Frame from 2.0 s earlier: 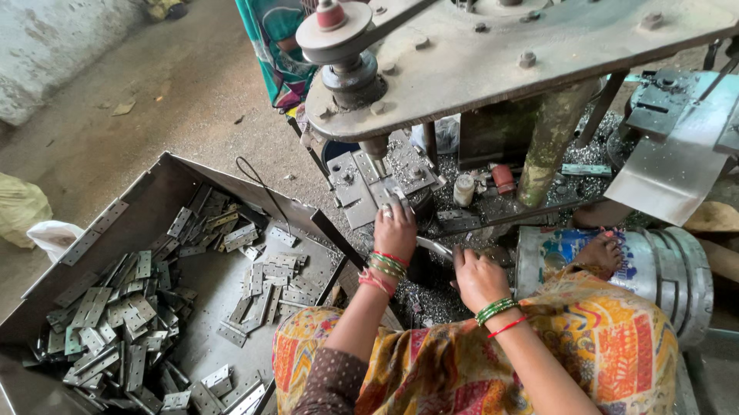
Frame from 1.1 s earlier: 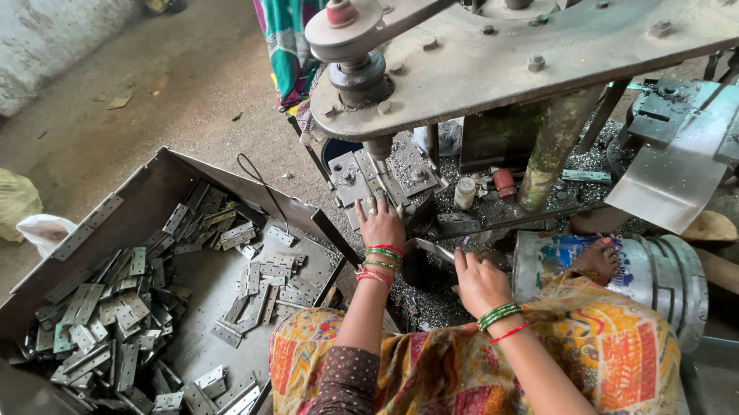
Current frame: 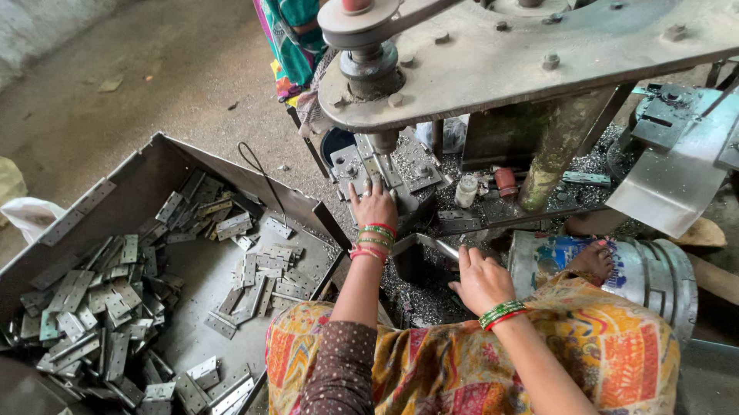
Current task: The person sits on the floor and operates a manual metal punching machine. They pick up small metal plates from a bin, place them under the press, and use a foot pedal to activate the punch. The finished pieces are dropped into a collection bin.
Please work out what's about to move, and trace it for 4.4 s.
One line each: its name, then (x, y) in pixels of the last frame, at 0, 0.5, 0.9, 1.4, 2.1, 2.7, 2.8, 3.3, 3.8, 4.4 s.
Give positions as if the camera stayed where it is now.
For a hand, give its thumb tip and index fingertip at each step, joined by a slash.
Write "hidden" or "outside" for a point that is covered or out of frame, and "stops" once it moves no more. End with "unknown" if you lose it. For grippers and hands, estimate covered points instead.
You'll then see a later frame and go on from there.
metal lever handle: (446, 248) (447, 251) (450, 262) (448, 259) (443, 246) (446, 246) (445, 248) (445, 252) stops
steel hinge: (380, 172) (377, 168) (375, 164) (377, 163) (404, 209) (378, 194) (377, 195) (391, 189) (387, 186) (385, 178)
left hand: (389, 198)/(388, 198) (392, 192)/(387, 194) (390, 186)/(385, 188) (392, 183)/(386, 190) (394, 209)/(384, 203) (375, 197)/(355, 185) (374, 211)/(356, 196) (400, 211)/(393, 210) (398, 206)/(391, 205) (392, 202)/(388, 199)
right hand: (454, 290)/(466, 249) (454, 289)/(467, 253) (461, 309)/(472, 257) (459, 304)/(469, 254) (457, 269)/(463, 246) (457, 277)/(464, 248) (456, 277)/(463, 247) (461, 287)/(464, 251) (458, 291)/(466, 251) (456, 299)/(467, 255)

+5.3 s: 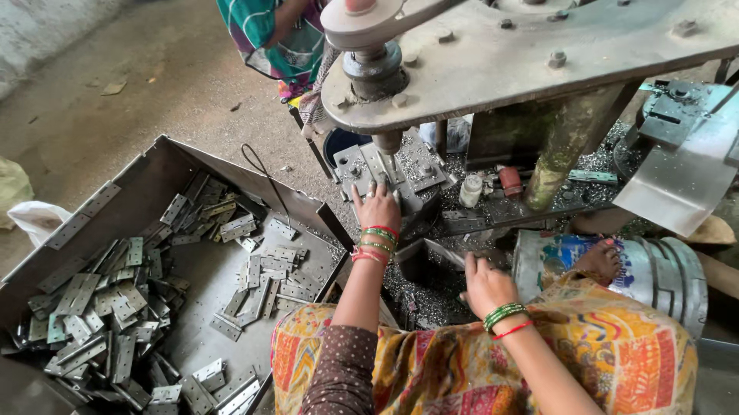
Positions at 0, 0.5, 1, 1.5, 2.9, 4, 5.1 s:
steel hinge: hidden hidden (273, 283) (275, 262) (392, 191) (384, 181) (381, 168)
left hand: (394, 192)/(390, 193) (383, 197)/(388, 180) (280, 292)/(264, 282) (273, 273)/(267, 257) (406, 210)/(396, 210) (400, 203)/(395, 202) (394, 194)/(391, 198)
right hand: (463, 295)/(471, 252) (476, 273)/(483, 267) (472, 270)/(486, 262) (463, 275)/(475, 265) (466, 295)/(476, 261) (465, 291)/(471, 253) (462, 294)/(468, 251)

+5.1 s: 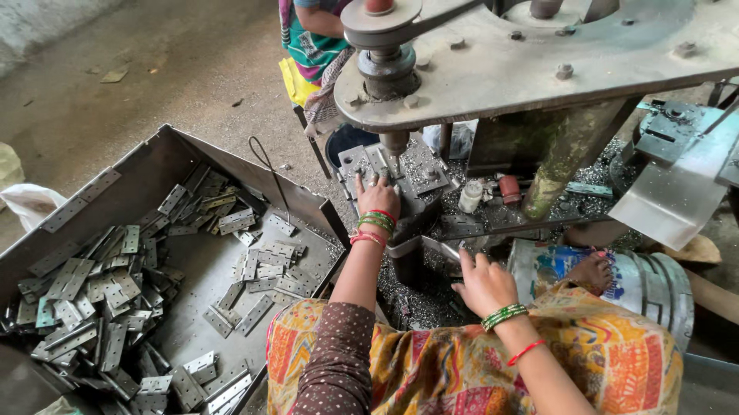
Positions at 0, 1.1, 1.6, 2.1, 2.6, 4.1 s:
metal lever handle: (446, 249) (444, 243) (446, 245) (446, 244) (446, 256) (455, 261)
steel hinge: (382, 163) (422, 211) (387, 197) (397, 188) (392, 183) (384, 159)
left hand: (394, 189)/(390, 193) (417, 226)/(414, 218) (384, 206)/(373, 183) (411, 198)/(396, 187) (403, 203)/(393, 204) (393, 196)/(392, 194)
right hand: (456, 289)/(464, 248) (458, 273)/(464, 246) (457, 275)/(463, 242) (459, 277)/(464, 246) (458, 296)/(467, 251) (458, 303)/(470, 259)

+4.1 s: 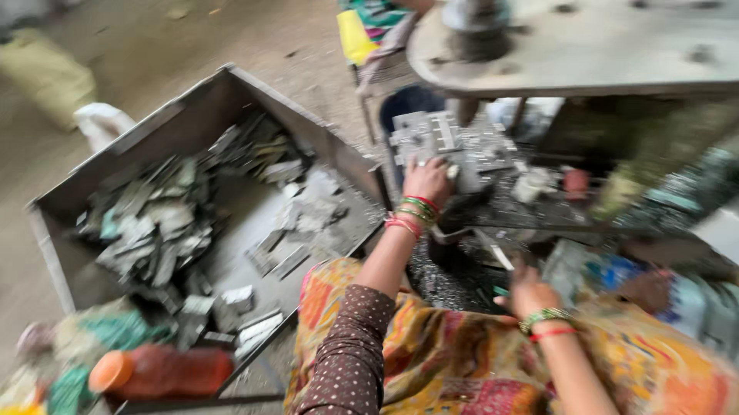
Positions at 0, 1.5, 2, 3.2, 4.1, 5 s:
metal lever handle: (498, 254) (495, 239) (494, 239) (488, 252) (489, 253) (491, 240)
steel hinge: hidden (398, 156) (454, 180) (443, 153) (437, 138) (451, 175)
left hand: (443, 176)/(442, 174) (405, 159)/(401, 150) (471, 206)/(451, 185) (445, 183)/(440, 176) (444, 171)/(438, 168) (458, 208)/(451, 202)
right hand: (493, 298)/(514, 255) (505, 270)/(516, 242) (503, 269)/(514, 241) (494, 296)/(512, 254) (490, 306)/(513, 269) (500, 273)/(515, 254)

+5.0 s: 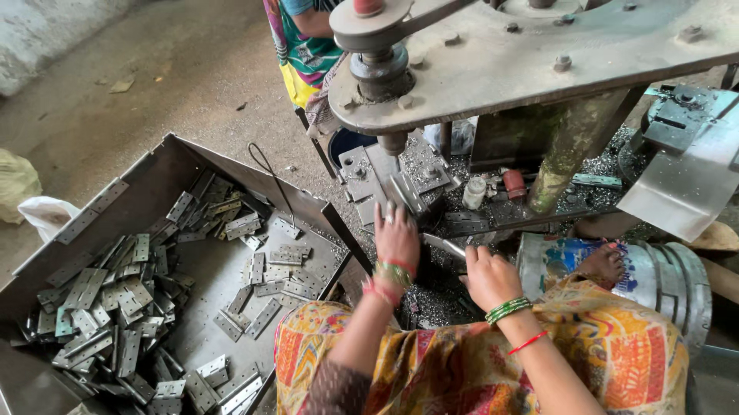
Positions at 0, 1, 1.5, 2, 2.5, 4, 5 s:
metal lever handle: (449, 247) (451, 248) (459, 263) (454, 259) (455, 255) (462, 245) (454, 247)
steel hinge: (403, 194) (400, 203) (396, 184) (393, 176) (386, 170) (386, 161) (386, 161)
left hand: (415, 223)/(408, 218) (409, 235)/(392, 223) (403, 204)/(397, 198) (406, 194)/(397, 193) (395, 190)/(394, 190) (356, 216)/(353, 197) (262, 268)/(263, 261)
right hand: (464, 277)/(473, 256) (462, 273)/(472, 258) (469, 307)/(480, 268) (475, 293)/(478, 256) (472, 297)/(477, 254) (472, 279)/(478, 247) (468, 270)/(475, 249)

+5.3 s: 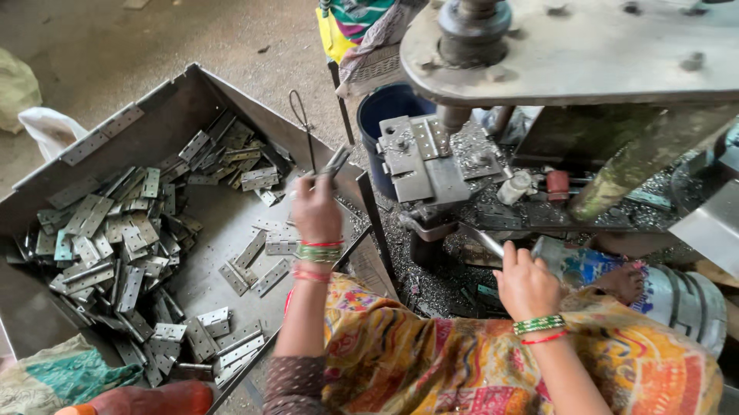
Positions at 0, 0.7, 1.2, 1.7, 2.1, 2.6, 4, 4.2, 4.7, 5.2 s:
metal lever handle: (487, 242) (488, 241) (483, 262) (487, 262) (485, 246) (484, 243) (488, 245) (488, 246) (485, 260) (482, 266)
steel hinge: (335, 164) (443, 180) (437, 169) (434, 159) (431, 150) (428, 140) (426, 183) (426, 189) (438, 173) (435, 169)
left hand: (328, 191)/(331, 178) (457, 204)/(443, 187) (451, 189)/(437, 178) (437, 183)/(435, 176) (435, 182)/(432, 181) (438, 174)/(432, 178) (422, 197)/(414, 184) (434, 220)/(414, 192) (450, 193)/(433, 185) (447, 195)/(432, 192)
right hand: (495, 273)/(509, 246) (502, 272)/(509, 244) (495, 307)/(509, 260) (490, 314)/(509, 263) (490, 300)/(509, 253) (491, 296)/(508, 251) (496, 278)/(508, 246) (496, 279)/(509, 246) (488, 316)/(507, 261) (485, 309)/(508, 268)

